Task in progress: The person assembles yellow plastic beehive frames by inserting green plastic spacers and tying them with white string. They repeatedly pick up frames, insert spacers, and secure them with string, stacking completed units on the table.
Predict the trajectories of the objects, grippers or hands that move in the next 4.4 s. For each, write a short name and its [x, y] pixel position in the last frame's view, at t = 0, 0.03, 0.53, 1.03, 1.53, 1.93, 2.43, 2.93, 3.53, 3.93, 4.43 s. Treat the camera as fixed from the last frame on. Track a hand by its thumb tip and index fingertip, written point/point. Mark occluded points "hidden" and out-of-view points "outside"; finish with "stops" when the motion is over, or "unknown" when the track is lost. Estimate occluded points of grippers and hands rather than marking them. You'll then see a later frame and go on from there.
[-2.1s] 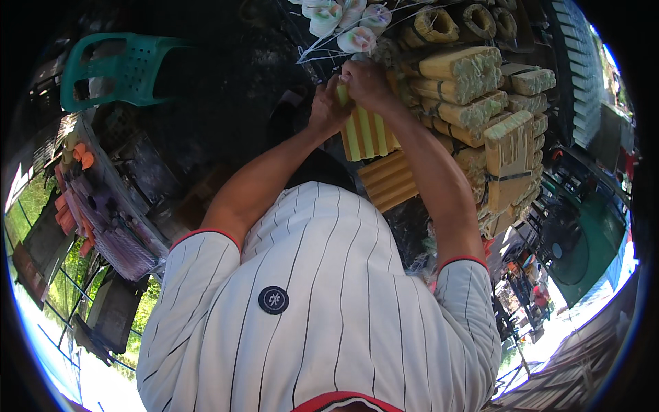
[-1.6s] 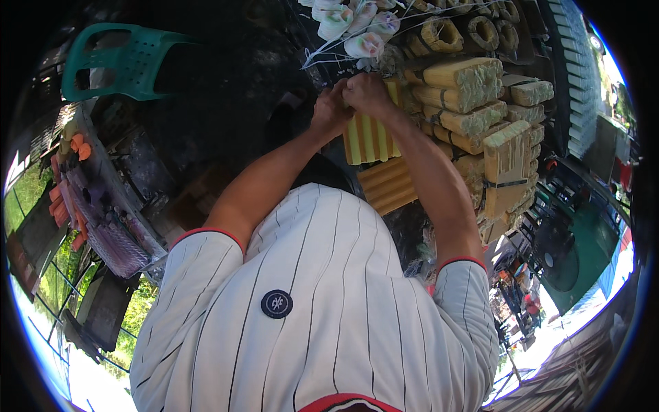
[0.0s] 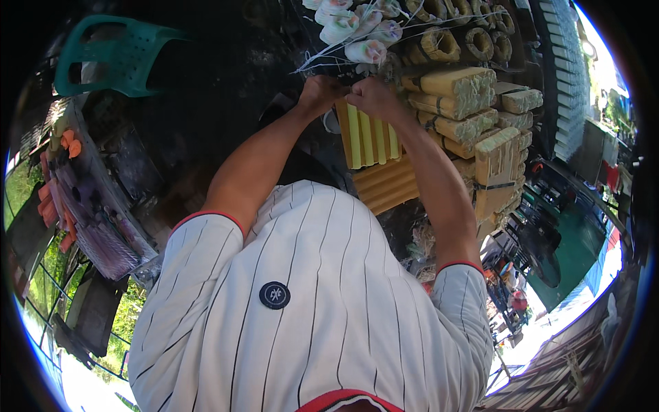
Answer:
bunch of yellow-green candles: [369, 134] [369, 133] [363, 118] [362, 117] [390, 128] [395, 132] [323, 98] outside outside stops
yellow grooved mold half: [371, 130] [371, 130] [371, 130] [371, 130] [371, 130] [371, 130] [371, 130] [371, 130] [371, 130] [377, 119] [399, 120]
left hand: [344, 89]/[339, 86] [341, 86]/[337, 80] [362, 114]/[367, 106] [360, 114]/[366, 101] [395, 129]/[400, 115] [392, 115]/[406, 109] [352, 120]/[349, 97] outside outside [337, 115]/[335, 117] [339, 118]/[338, 108]
right hand: [346, 95]/[356, 96] [347, 94]/[357, 95] [377, 76]/[375, 71] [396, 83]/[390, 87] [420, 84]/[409, 82] [416, 178]/[414, 148] [359, 125]/[350, 107] [324, 147]/[323, 145] [324, 166]/[328, 166] [382, 151]/[400, 147] [365, 156]/[393, 144]

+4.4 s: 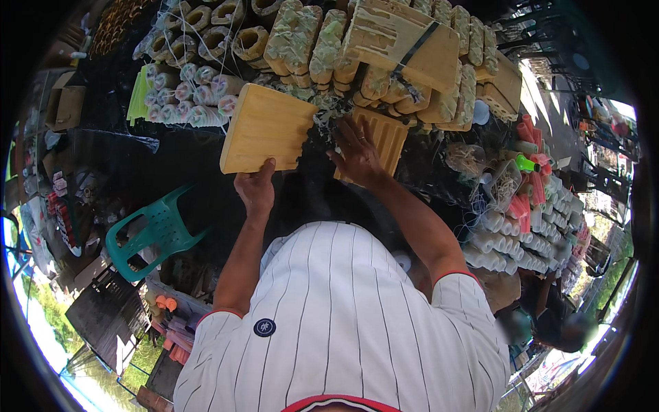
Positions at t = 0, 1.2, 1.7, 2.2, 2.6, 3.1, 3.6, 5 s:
yellow grooved mold half: [267, 130] [260, 132] [270, 132] [276, 121] [277, 127] [278, 149] [307, 138] [317, 128]
left hand: [270, 161]/[264, 156] [244, 164]/[244, 154] [248, 160]/[250, 152] [253, 147]/[254, 137] [253, 149]/[256, 139] [260, 158]/[264, 148] [285, 138]/[288, 131] [133, 99]/[133, 104]
right hand: [326, 158]/[328, 130] [314, 148]/[322, 137] [314, 153]/[325, 138] [309, 187]/[317, 161] [319, 204]/[323, 192] [336, 160]/[333, 143] [393, 163]/[398, 166] [153, 104]/[147, 76]

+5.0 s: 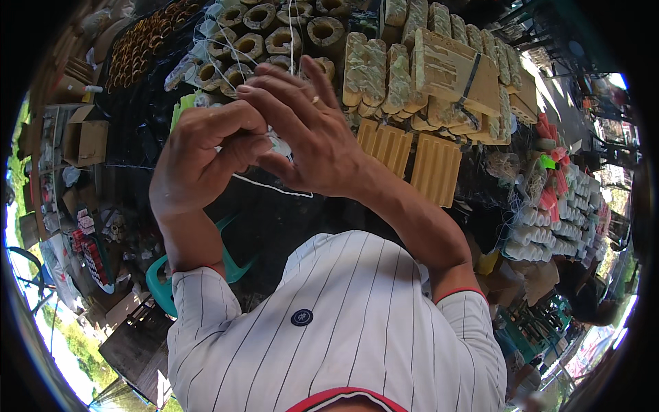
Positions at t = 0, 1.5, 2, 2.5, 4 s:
white wick string: [270, 186] [537, 254] [564, 266] [525, 257] [415, 216]
left hand: [260, 127]/[253, 132] [535, 266]/[548, 235] [568, 285]/[563, 289] [596, 246]/[614, 222] [429, 180]/[439, 167]
right hand: [270, 135]/[266, 103] [554, 255]/[543, 252] [558, 268]/[549, 263] [509, 241]/[496, 234] [418, 239]/[415, 245]

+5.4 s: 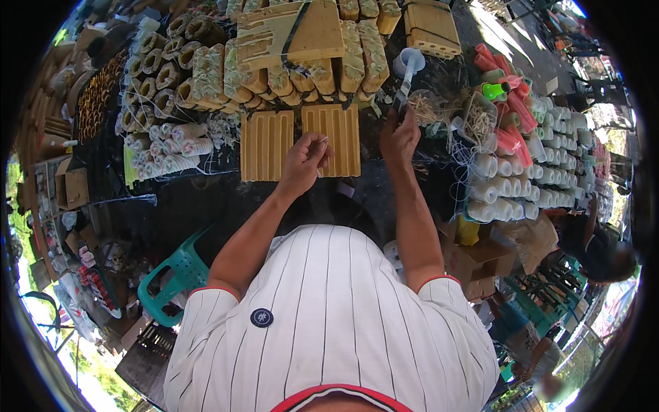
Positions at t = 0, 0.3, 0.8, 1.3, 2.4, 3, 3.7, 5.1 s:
knife with dark handle: [403, 101] [352, 176] [339, 168] [383, 154] hidden hidden hidden hidden
white wick string: [322, 144] [327, 135] [329, 131] [297, 158] [353, 213] [331, 211] [309, 168] [302, 207]
white wick string: hidden hidden hidden hidden [238, 103] [217, 97] stops
left hand: [322, 143]/[327, 143] [326, 130]/[331, 125] [324, 140]/[322, 105] [291, 137]/[288, 109] [171, 24]/[169, 15] [321, 212]/[338, 170] [304, 152]/[304, 149] [298, 214]/[296, 214]
right hand: [387, 114]/[396, 110] [357, 193]/[359, 188] [337, 185]/[338, 185] [381, 169]/[385, 164] [379, 242]/[383, 245] [338, 202]/[337, 207] [328, 187]/[330, 185] [302, 193]/[301, 183]

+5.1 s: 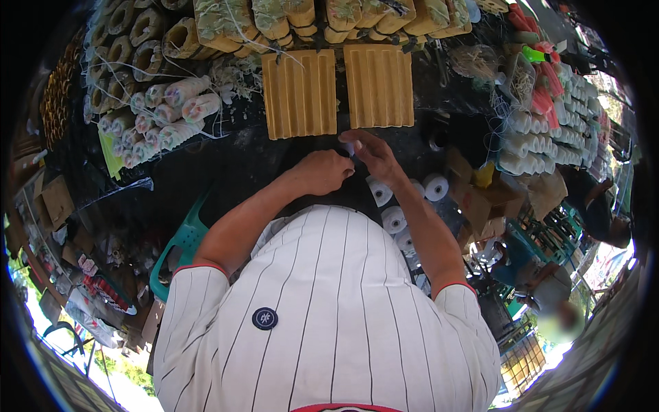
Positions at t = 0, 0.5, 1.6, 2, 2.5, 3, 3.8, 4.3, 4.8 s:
white wick string: [348, 163] [344, 157] [364, 142] [389, 102] [367, 106] [363, 92] [359, 94] stops
left hand: [346, 172]/[341, 172] [341, 168]/[336, 168] [361, 125]/[354, 133] [387, 79]/[389, 93] [353, 80]/[358, 80] [352, 54]/[359, 46] [337, 56]/[342, 50] [339, 54]/[341, 50] [332, 58]/[338, 50]
right hand: [350, 147]/[346, 135] [364, 126]/[361, 113] [365, 157]/[355, 161] [378, 122]/[367, 120] [379, 129]/[375, 137] [368, 128]/[360, 134] [378, 134]/[368, 140] [363, 141]/[370, 137] [361, 139]/[363, 137]

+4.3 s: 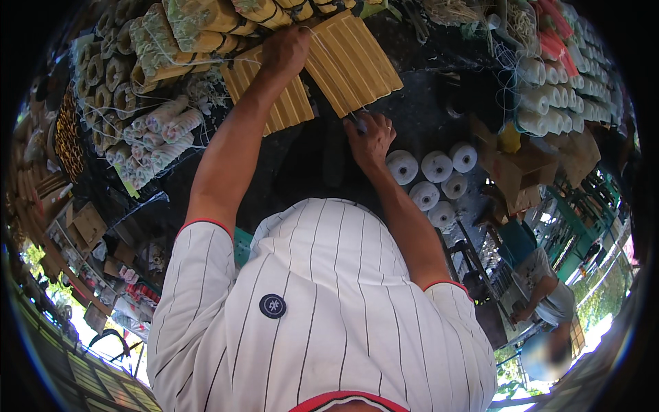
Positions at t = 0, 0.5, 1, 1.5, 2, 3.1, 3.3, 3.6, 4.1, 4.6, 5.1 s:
white wick string: [177, 60] [177, 60] [177, 60] [177, 60] [177, 60] [218, 167] [255, 187] [352, 159] [362, 24] [364, 60] [363, 57]
left hand: [302, 38]/[305, 33] [292, 44]/[296, 35] [302, 33]/[297, 39] [306, 31]/[296, 31] [312, 33]/[300, 32] [198, 188]/[195, 184] [227, 195]/[213, 172] [341, 175]/[350, 143] [322, 32]/[357, 23] [311, 37]/[326, 29] [323, 21]/[336, 14]
right hand: [352, 122]/[360, 116] [349, 120]/[353, 117] [351, 118]/[354, 115] [362, 116]/[370, 108] [362, 116]/[371, 106] [237, 156]/[237, 154] [290, 189]/[305, 184] [364, 156]/[374, 157] [398, 67]/[386, 86] [408, 87]/[403, 101] [390, 91]/[381, 96]

